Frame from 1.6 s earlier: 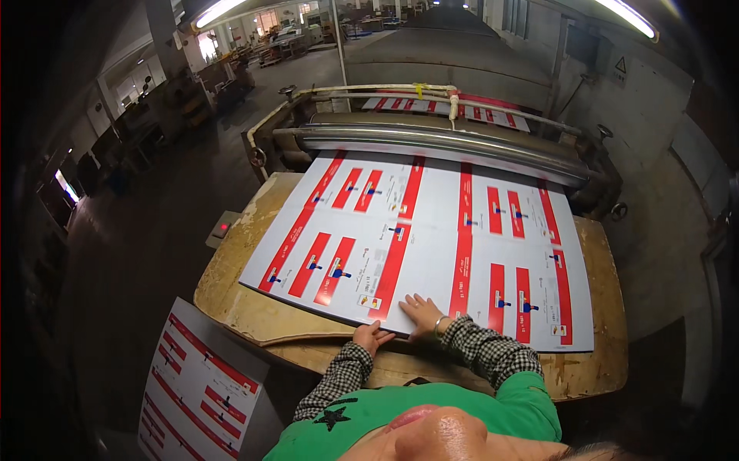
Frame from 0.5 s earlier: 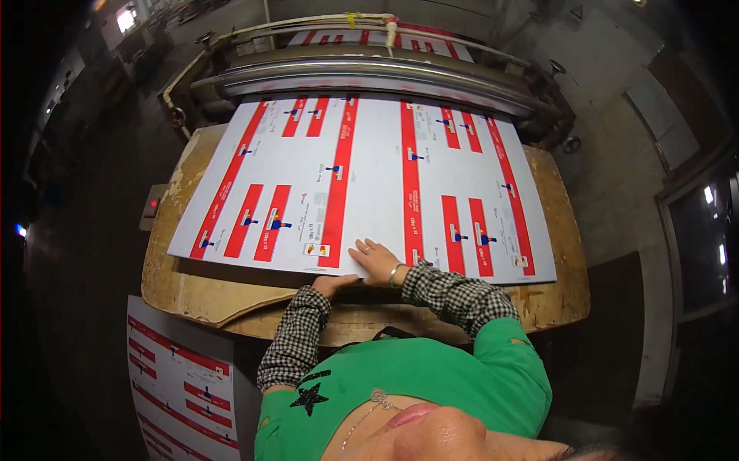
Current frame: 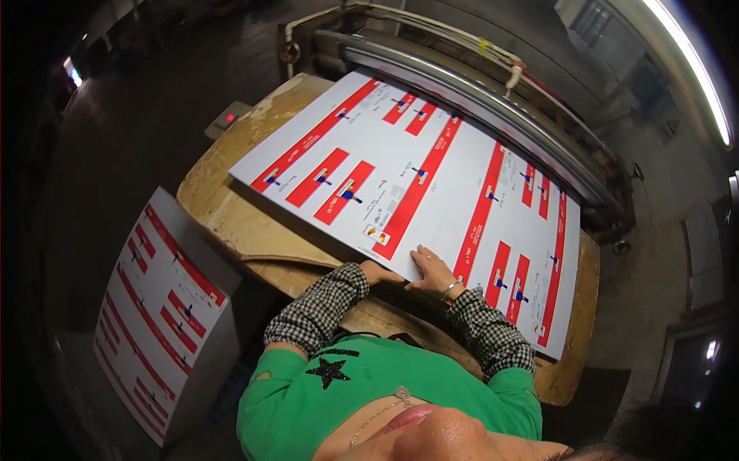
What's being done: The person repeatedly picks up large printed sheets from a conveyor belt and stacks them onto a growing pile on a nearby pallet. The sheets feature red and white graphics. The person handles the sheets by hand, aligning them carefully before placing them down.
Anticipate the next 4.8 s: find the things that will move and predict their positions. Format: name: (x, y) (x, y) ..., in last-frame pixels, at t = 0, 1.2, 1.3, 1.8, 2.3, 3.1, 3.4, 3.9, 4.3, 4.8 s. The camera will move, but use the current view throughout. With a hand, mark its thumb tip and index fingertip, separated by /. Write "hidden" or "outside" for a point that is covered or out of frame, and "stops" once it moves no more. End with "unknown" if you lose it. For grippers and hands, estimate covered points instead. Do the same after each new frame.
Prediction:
red and white printed sheet: hidden (435, 185) (440, 201) (476, 182) (476, 182) hidden hidden hidden hidden hidden
red and white printed sheet: hidden hidden hidden (436, 218) (438, 219) (491, 141) (511, 109) hidden hidden hidden
left hand: (401, 279)/(407, 263) (401, 285)/(400, 275) (397, 295)/(398, 281) (399, 297)/(399, 289) (401, 298)/(404, 290) (392, 298)/(390, 294) (395, 295)/(392, 293) (405, 306)/(405, 296) (411, 295)/(412, 284) (406, 288)/(406, 278)
right hand: (410, 287)/(414, 252) (420, 264)/(422, 262) (418, 262)/(425, 256) (421, 286)/(417, 279) (415, 290)/(414, 284) (429, 280)/(425, 272) (415, 297)/(414, 285) (408, 314)/(414, 279) (406, 311)/(408, 280) (416, 307)/(419, 287)

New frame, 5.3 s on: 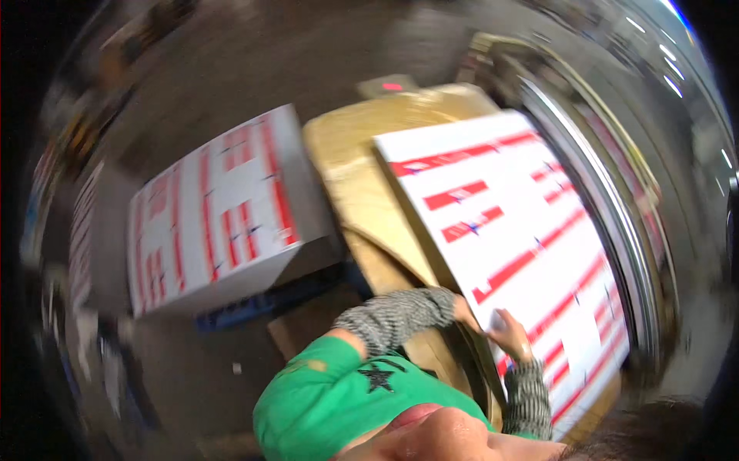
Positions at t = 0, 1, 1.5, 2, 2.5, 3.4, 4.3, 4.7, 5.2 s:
stack of red and white printed sheets: (520, 265) (567, 285) (599, 280) (572, 267) (607, 260) (639, 364) (627, 353) stops
red and white printed sheet: hidden hidden hidden hidden hidden hidden (556, 283) (545, 269) (563, 235)
left hand: (487, 330)/(490, 320) (463, 300)/(468, 298) (410, 130)/(402, 129) (419, 127)/(411, 137) (387, 149)/(388, 164) (471, 304)/(471, 311) (475, 317)/(469, 314) (465, 309)/(461, 306) (478, 315)/(475, 311)
right hand: (489, 334)/(499, 314) outside/(529, 457) (561, 451)/(560, 454) (569, 392)/(567, 400) outside outside (500, 344)/(506, 335) (498, 339)/(502, 332) (488, 335)/(491, 327)

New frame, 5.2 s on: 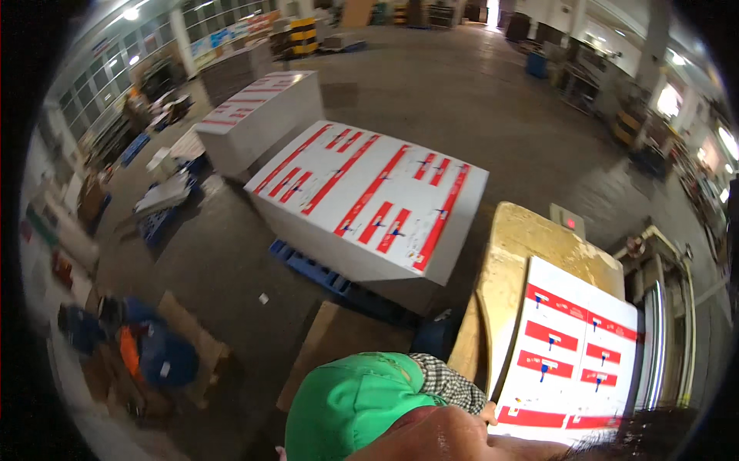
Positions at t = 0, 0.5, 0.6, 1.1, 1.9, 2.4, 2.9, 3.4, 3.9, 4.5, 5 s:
red and white printed sheet: (595, 409) (652, 416) (663, 416) hidden hidden hidden hidden hidden hidden hidden hidden
red and white printed sheet: hidden (572, 433) (568, 430) (590, 430) (662, 422) hidden hidden hidden hidden hidden hidden
red and white printed sheet: hidden hidden hidden hidden (564, 440) (591, 442) hidden hidden hidden hidden hidden
left hand: (496, 424)/(494, 421) (481, 415)/(479, 416) (480, 418)/(479, 418) (491, 422)/(494, 422) (490, 415)/(480, 417) (486, 424)/(492, 424) (494, 416)/(488, 420) (493, 422)/(497, 423) (484, 418)/(483, 420) (497, 420)/(496, 421) (486, 423)/(489, 425)
right hand: (489, 444)/(495, 440) (508, 457)/(515, 452) (495, 457)/(506, 453) (505, 441)/(520, 443) (485, 453)/(489, 450) (470, 440)/(503, 434) (497, 455)/(506, 449) (498, 439)/(513, 440) (508, 457)/(515, 450) (507, 441)/(519, 442) (495, 449)/(502, 445)

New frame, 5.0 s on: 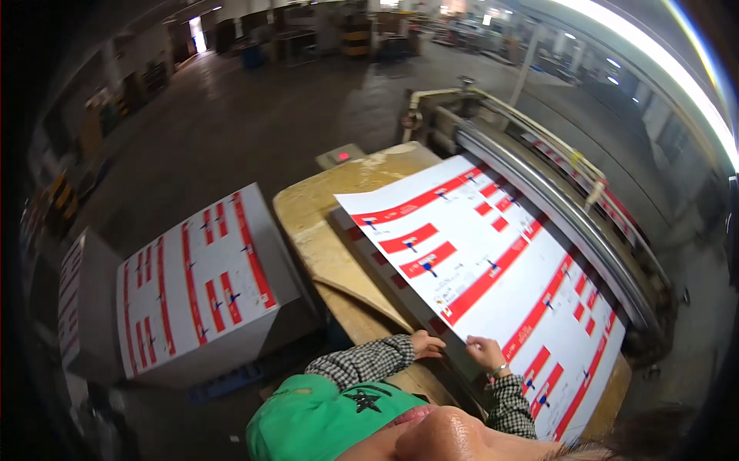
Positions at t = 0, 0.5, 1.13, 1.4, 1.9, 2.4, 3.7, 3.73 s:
red and white printed sheet: (514, 288) (520, 288) (529, 249) hidden hidden hidden hidden hidden
red and white printed sheet: hidden hidden (490, 296) (503, 276) (476, 259) hidden hidden hidden
left hand: (440, 343)/(445, 340) (442, 336)/(444, 334) (442, 341)/(440, 340) (433, 346)/(432, 343) (444, 330)/(437, 331) (434, 344)/(436, 345) (429, 345)/(431, 345) (428, 346)/(429, 346)
right hand: (468, 348)/(471, 340) (465, 355)/(468, 349) (462, 349)/(462, 337) (484, 337)/(481, 329) (455, 349)/(460, 332) (458, 353)/(460, 342) stops

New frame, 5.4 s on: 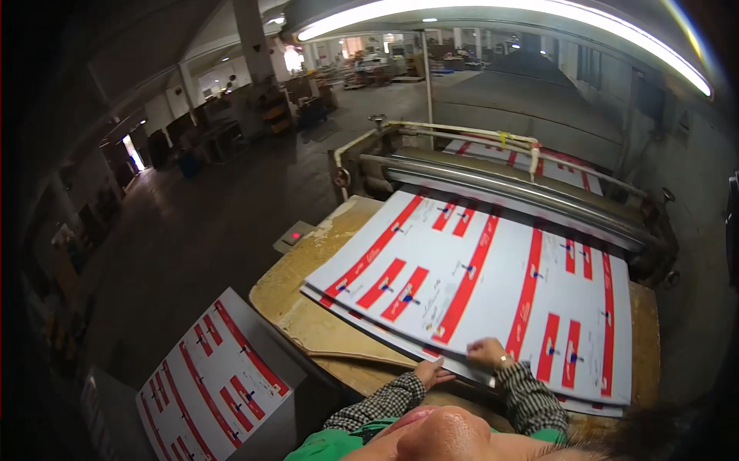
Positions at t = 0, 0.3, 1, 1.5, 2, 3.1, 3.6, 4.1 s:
red and white printed sheet: (499, 277) (505, 253) (516, 164) hidden hidden hidden hidden hidden
red and white printed sheet: hidden hidden (496, 285) (490, 261) hidden hidden hidden hidden
red and white printed sheet: hidden hidden hidden hidden hidden (490, 290) (488, 289) (498, 259)
left hand: (442, 360)/(446, 360) (443, 361)/(448, 357) (442, 364)/(448, 363) (447, 359)/(450, 352) (437, 381)/(435, 378) (451, 359)/(453, 362) (446, 361)/(452, 360) (448, 369)/(451, 361)
right hand: (469, 353)/(471, 349) (456, 367)/(460, 343) (470, 360)/(469, 356) (459, 359)/(465, 338) (474, 351)/(471, 341) (480, 346)/(474, 337) (471, 362)/(470, 356) (462, 374)/(459, 350)

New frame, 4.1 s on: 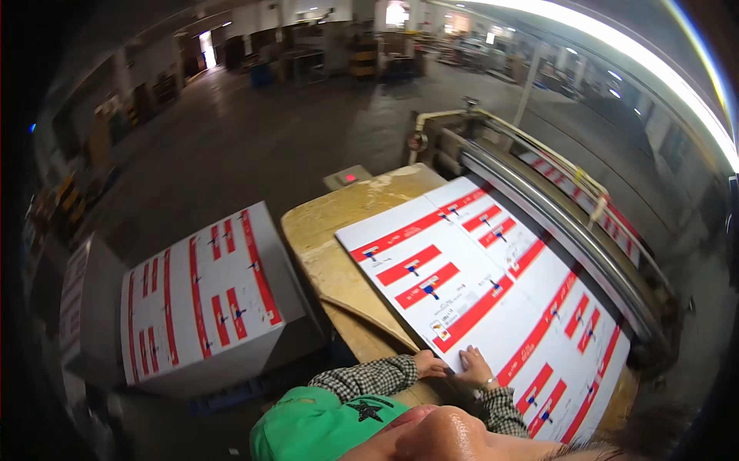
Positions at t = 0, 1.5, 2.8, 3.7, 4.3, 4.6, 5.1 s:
red and white printed sheet: hidden hidden (528, 317) (557, 278) (557, 278) hidden hidden
red and white printed sheet: hidden hidden hidden hidden (524, 311) (523, 287) (536, 267)
left hand: (445, 365)/(451, 359) (427, 363)/(431, 365) (425, 358)/(431, 359) (438, 359)/(441, 359) (436, 361)/(442, 361) (436, 360)/(441, 357) (443, 358)/(443, 362)
right hand: (455, 376)/(463, 352) (468, 363)/(468, 355) (460, 364)/(464, 362) (445, 373)/(454, 353) (455, 371)/(457, 364) (454, 354)/(465, 341) (473, 356)/(469, 349)

